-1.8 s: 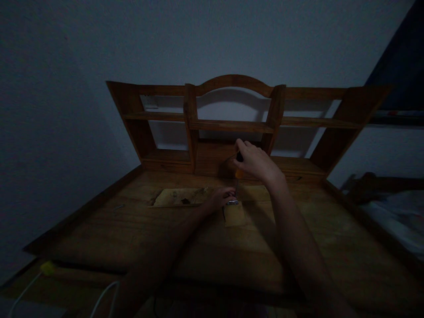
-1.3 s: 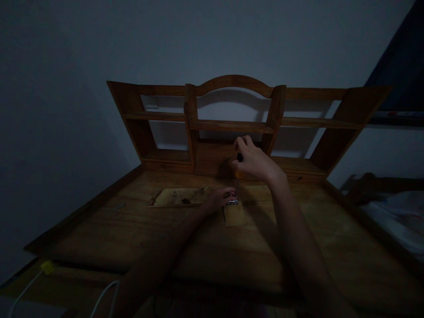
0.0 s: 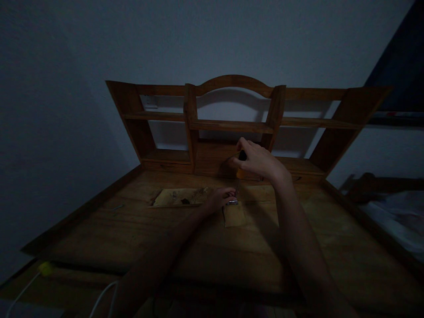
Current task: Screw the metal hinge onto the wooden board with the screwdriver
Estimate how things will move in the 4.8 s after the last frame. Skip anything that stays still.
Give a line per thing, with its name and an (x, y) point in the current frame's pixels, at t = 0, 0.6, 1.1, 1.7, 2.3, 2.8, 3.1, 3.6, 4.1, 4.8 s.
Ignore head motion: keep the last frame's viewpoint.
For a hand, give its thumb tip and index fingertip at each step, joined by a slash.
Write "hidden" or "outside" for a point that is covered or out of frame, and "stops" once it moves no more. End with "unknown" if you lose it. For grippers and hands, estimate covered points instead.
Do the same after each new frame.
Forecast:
yellow and black screwdriver: (240, 169) (240, 169) (240, 170) (242, 170) (239, 162) (243, 155) (244, 151) (240, 148) (240, 146) (242, 145)
left hand: (236, 199)/(238, 195) (235, 199)/(237, 194) (236, 198)/(238, 195) (235, 199)/(237, 195) (236, 194)/(239, 190) (232, 189)/(234, 181) (228, 186)/(230, 182) (227, 183)/(227, 181) (223, 180)/(223, 173) (225, 181)/(225, 177)
right hand: (235, 159)/(238, 151) (237, 161)/(236, 150) (236, 158)/(238, 150) (237, 158)/(239, 151) (238, 152)/(237, 146) (243, 142)/(244, 138) (245, 139)/(246, 133) (241, 135)/(243, 129) (241, 133)/(244, 127) (242, 132)/(247, 125)

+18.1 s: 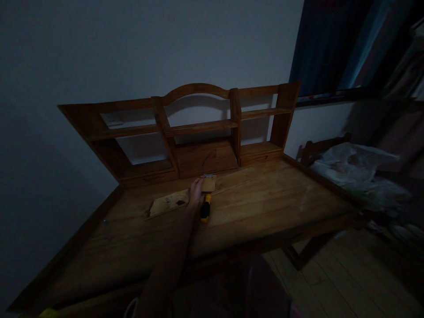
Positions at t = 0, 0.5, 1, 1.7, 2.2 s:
left hand: (203, 179)/(205, 180) (205, 179)/(205, 180) (207, 176)/(207, 181) (215, 180)/(214, 180) (215, 181)/(215, 182)

